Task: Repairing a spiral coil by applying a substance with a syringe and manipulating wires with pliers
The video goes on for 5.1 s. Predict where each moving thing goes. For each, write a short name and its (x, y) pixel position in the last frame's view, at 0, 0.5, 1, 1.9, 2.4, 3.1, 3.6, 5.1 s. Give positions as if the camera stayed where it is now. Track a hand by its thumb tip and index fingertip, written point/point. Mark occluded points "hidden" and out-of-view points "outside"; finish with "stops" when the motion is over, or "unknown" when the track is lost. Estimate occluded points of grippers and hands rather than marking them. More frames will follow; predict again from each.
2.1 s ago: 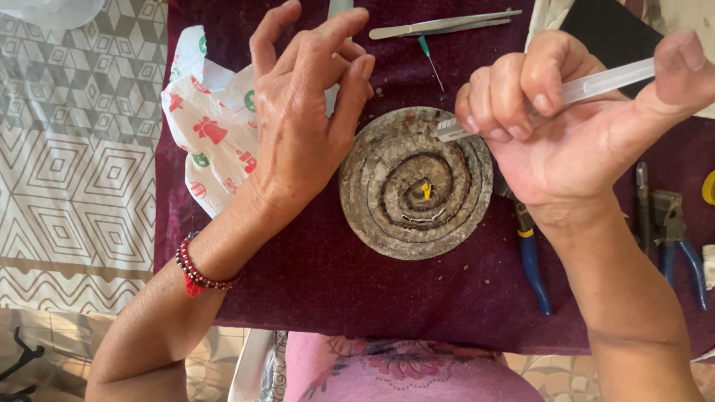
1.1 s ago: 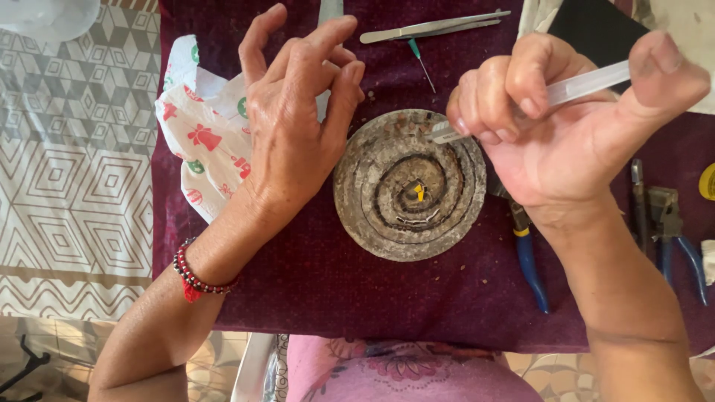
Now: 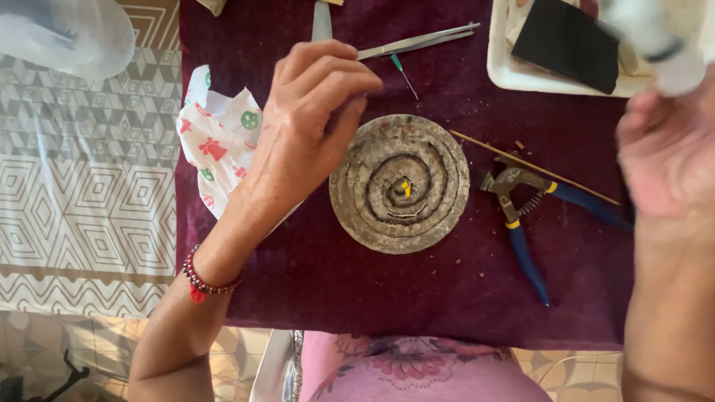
clear plastic syringe: (661, 50) (613, 104) (601, 124) (546, 134) (552, 121) stops
left hand: (365, 91)/(375, 86) (411, 112)/(417, 105) (416, 116)/(416, 118) (409, 110)/(396, 123) (443, 125)/(417, 137) (439, 130)/(413, 140) (427, 132)/(406, 147) (411, 128)/(405, 133)
right hand: (710, 88)/(697, 68) (594, 144)/(584, 103) (595, 154)/(578, 111) (559, 138)/(566, 128) (537, 147)/(542, 143) (476, 145)/(478, 119) (475, 147)/(476, 122) (468, 125)/(486, 80)

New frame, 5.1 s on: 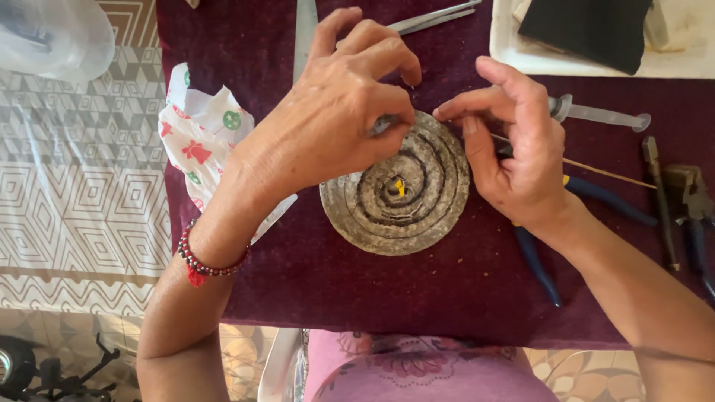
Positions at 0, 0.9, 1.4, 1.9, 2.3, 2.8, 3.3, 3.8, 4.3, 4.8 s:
left hand: (403, 122)/(397, 127) (411, 109)/(398, 118) (425, 124)/(407, 131) (420, 116)/(403, 135) (419, 117)/(401, 134) (400, 132)/(403, 139) (370, 114)/(371, 120) (400, 130)/(380, 135) (397, 123)/(382, 129) (396, 114)/(376, 132)
right hand: (466, 116)/(484, 66) (463, 121)/(479, 69) (460, 122)/(478, 70) (460, 122)/(478, 74) (448, 138)/(467, 88) (453, 137)/(466, 84) (449, 139)/(455, 86) (456, 131)/(469, 72) stops

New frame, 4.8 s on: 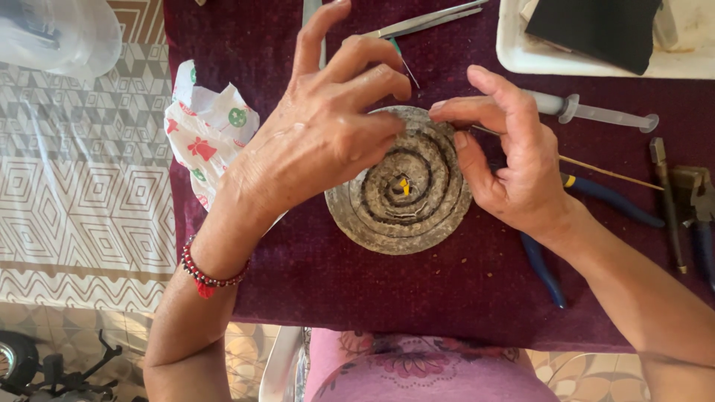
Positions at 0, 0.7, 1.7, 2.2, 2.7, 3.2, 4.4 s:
left hand: (402, 112)/(381, 129) (393, 133)/(382, 134) (396, 118)/(387, 118) (418, 135)/(420, 135) (439, 145)/(442, 160) (455, 161)/(452, 146) (462, 174)/(468, 164)
right hand: (458, 131)/(473, 73) (456, 130)/(473, 74) (457, 133)/(472, 74) (446, 152)/(458, 131) (450, 160)/(455, 151) (467, 150)/(468, 143) (474, 168)/(498, 152)

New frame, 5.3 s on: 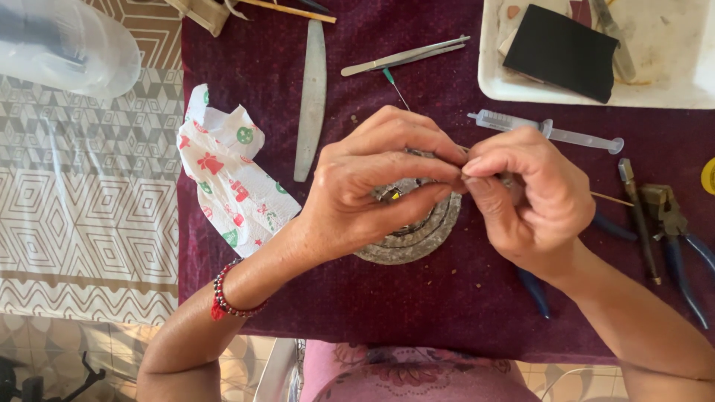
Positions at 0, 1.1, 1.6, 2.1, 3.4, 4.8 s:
left hand: (453, 184)/(462, 178) (455, 189)/(459, 183) (453, 187)/(454, 181) (452, 195)/(452, 185) (439, 176)/(442, 170) (407, 143)/(394, 147)
right hand: (471, 172)/(474, 171) (467, 178)/(489, 171) (463, 187)/(467, 179) (462, 182)/(464, 177) (441, 177)/(442, 172) (447, 141)/(445, 104)

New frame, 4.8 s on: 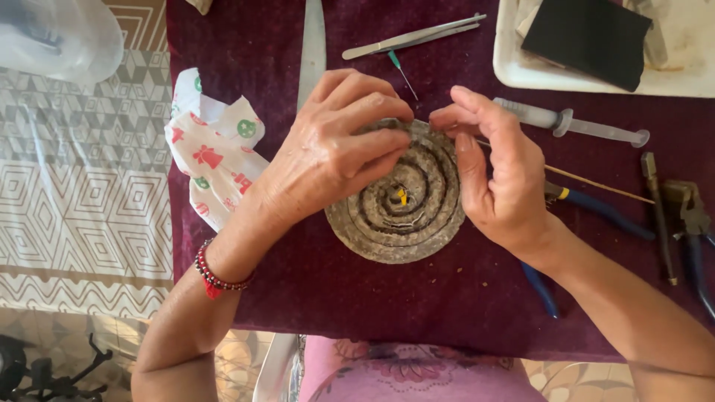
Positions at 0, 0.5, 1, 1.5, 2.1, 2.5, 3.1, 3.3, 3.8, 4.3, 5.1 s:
left hand: (414, 138)/(400, 142) (413, 131)/(403, 144) (405, 126)/(400, 142) (413, 137)/(408, 137) (397, 131)/(395, 131) (393, 133)/(399, 137) (402, 124)/(404, 131) (406, 129)/(402, 132) (411, 127)/(401, 143) (414, 131)/(397, 145) (412, 134)/(402, 144)
right hand: (459, 136)/(457, 94) (449, 138)/(466, 91) (449, 141)/(466, 89) (460, 144)/(471, 86) (462, 137)/(483, 70) (462, 139)/(487, 69) (461, 146)/(480, 76) (459, 145)/(480, 76) (459, 145)/(478, 76) (456, 146)/(479, 79) (443, 150)/(454, 92)

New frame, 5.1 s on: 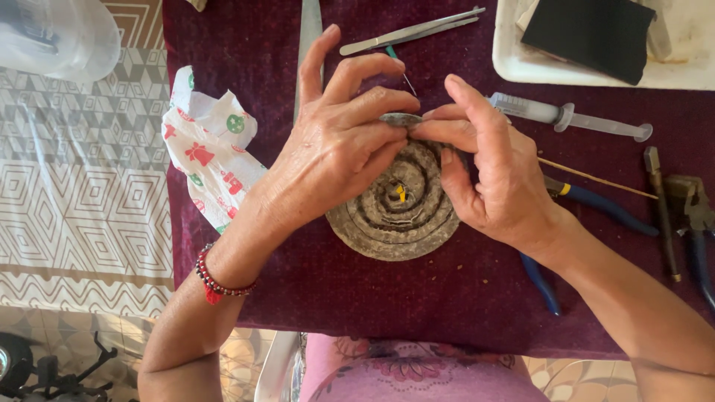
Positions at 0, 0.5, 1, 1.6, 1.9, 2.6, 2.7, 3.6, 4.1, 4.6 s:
clear plastic syringe: (564, 116) (564, 116) (564, 116) (564, 116) (564, 116) (564, 116) (564, 116) (563, 123) (619, 94) (616, 102)
left hand: (411, 128)/(401, 139) (409, 129)/(410, 130) (343, 94)/(356, 98) (324, 84)/(351, 89) (345, 94)/(365, 105) (346, 133)/(384, 143) (366, 143)/(396, 150) (350, 131)/(333, 139) (368, 121)/(359, 136) (321, 118)/(317, 105)
right hand: (442, 145)/(453, 85) (447, 141)/(458, 82) (440, 149)/(455, 85) (425, 174)/(412, 135) (448, 164)/(441, 132) (535, 105)/(544, 58) (556, 113)/(547, 88) (584, 130)/(580, 106) (627, 136)/(646, 114) (680, 81)/(654, 59)

